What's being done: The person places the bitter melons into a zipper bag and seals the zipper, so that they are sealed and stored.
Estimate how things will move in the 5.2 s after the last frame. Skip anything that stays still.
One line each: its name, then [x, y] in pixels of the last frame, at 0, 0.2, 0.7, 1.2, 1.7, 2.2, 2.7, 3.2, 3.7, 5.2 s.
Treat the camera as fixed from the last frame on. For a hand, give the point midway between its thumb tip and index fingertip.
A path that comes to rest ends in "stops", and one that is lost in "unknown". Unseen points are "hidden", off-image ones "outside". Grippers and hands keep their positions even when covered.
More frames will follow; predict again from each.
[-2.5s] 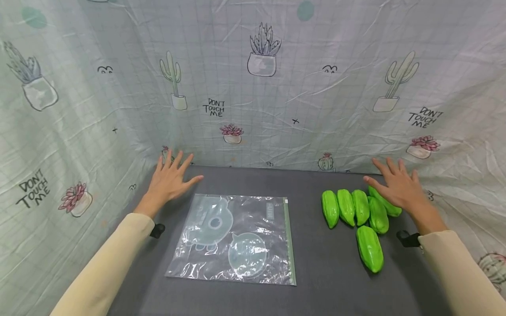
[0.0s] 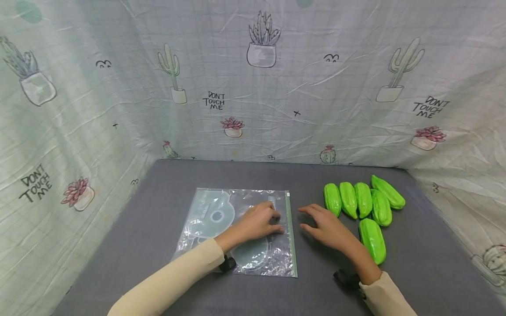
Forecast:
left hand: [281, 225] [282, 225] [282, 223] [282, 222] [280, 222] [281, 220] [278, 204] [272, 214] [277, 219] [280, 219]
right hand: [298, 218] [296, 219] [294, 219] [295, 219] [291, 225] [287, 227] [290, 229] [281, 221] [279, 220] [286, 229]

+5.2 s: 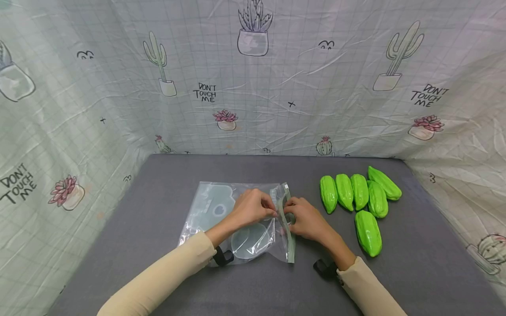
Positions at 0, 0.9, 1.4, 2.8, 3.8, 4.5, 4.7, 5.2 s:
green bitter melon: [385, 183] [385, 183] [385, 183] [385, 183] [383, 181] [386, 181] [385, 178] [380, 169]
left hand: [275, 214] [266, 205] [267, 203] [267, 209] [263, 210] stops
right hand: [282, 224] [284, 218] [284, 218] [375, 169] [392, 186] [393, 184] [393, 180] [387, 168]

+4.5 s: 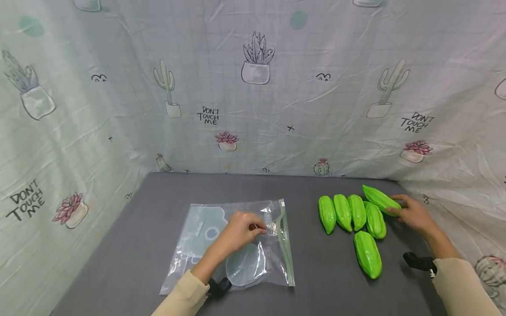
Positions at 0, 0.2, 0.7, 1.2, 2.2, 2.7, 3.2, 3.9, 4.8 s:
green bitter melon: [382, 200] [381, 197] [377, 188] [358, 190] [318, 220] [309, 226] [304, 228] [301, 230] [295, 233]
right hand: [389, 203] [389, 199] [383, 188] [365, 189] [324, 216] [314, 222] [311, 224] [306, 226] [302, 228]

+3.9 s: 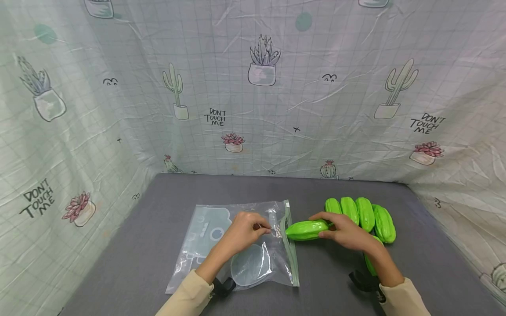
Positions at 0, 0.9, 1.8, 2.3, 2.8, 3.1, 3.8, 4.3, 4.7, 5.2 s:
green bitter melon: [307, 231] [300, 234] [299, 234] [298, 234] [295, 234] [293, 233] [291, 233] [287, 233] [284, 233] [281, 234]
right hand: [312, 228] [308, 230] [307, 232] [306, 232] [304, 233] [304, 232] [301, 231] [299, 233] [296, 232] [293, 233]

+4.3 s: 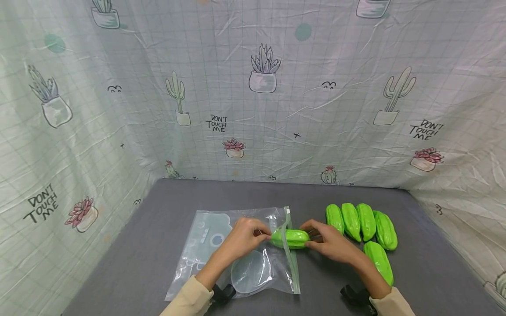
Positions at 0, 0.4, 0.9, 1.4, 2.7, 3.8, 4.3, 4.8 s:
green bitter melon: [288, 239] [285, 239] [282, 240] [278, 241] [274, 241] stops
right hand: [300, 238] [296, 238] [294, 239] [290, 240] [292, 246] [293, 241] [318, 222] [353, 211]

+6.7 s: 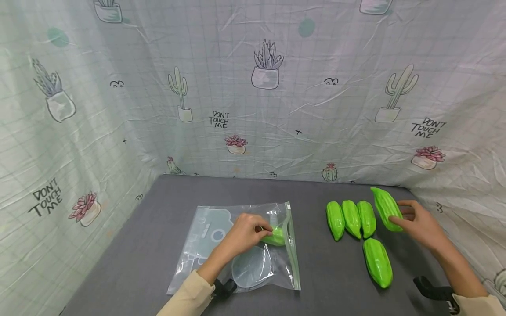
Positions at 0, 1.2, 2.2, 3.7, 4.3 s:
green bitter melon: [387, 209] [328, 230] [313, 235] [302, 242] [302, 239]
right hand: [394, 210] [332, 229] [315, 234] [305, 239] [304, 237]

